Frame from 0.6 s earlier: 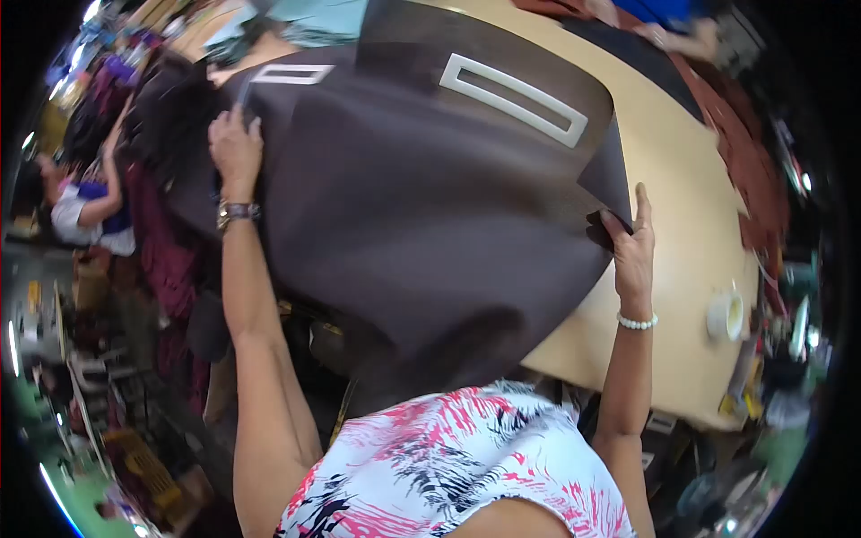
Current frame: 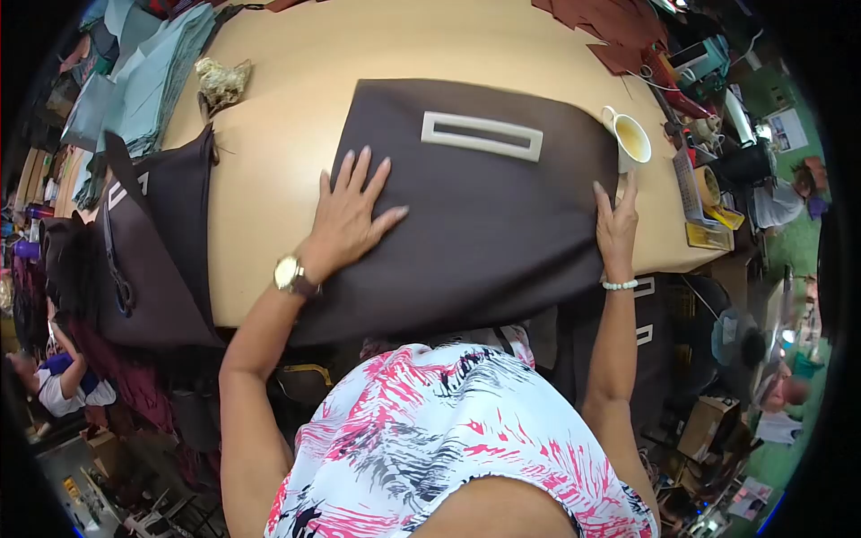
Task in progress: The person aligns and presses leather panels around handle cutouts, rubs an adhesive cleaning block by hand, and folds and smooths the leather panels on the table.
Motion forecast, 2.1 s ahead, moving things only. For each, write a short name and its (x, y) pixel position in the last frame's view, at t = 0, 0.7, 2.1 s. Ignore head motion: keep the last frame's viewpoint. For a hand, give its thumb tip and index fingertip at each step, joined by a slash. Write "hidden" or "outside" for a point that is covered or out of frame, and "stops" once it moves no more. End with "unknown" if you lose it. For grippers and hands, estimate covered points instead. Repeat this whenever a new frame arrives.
dark brown leather panel with white handle cutout: (464, 215) (476, 240) (461, 247)
left hand: (400, 212)/(383, 162) (427, 233)/(428, 166) (427, 232)/(423, 168)
right hand: (595, 185)/(630, 171) (624, 160)/(645, 145) (541, 219)/(523, 182)

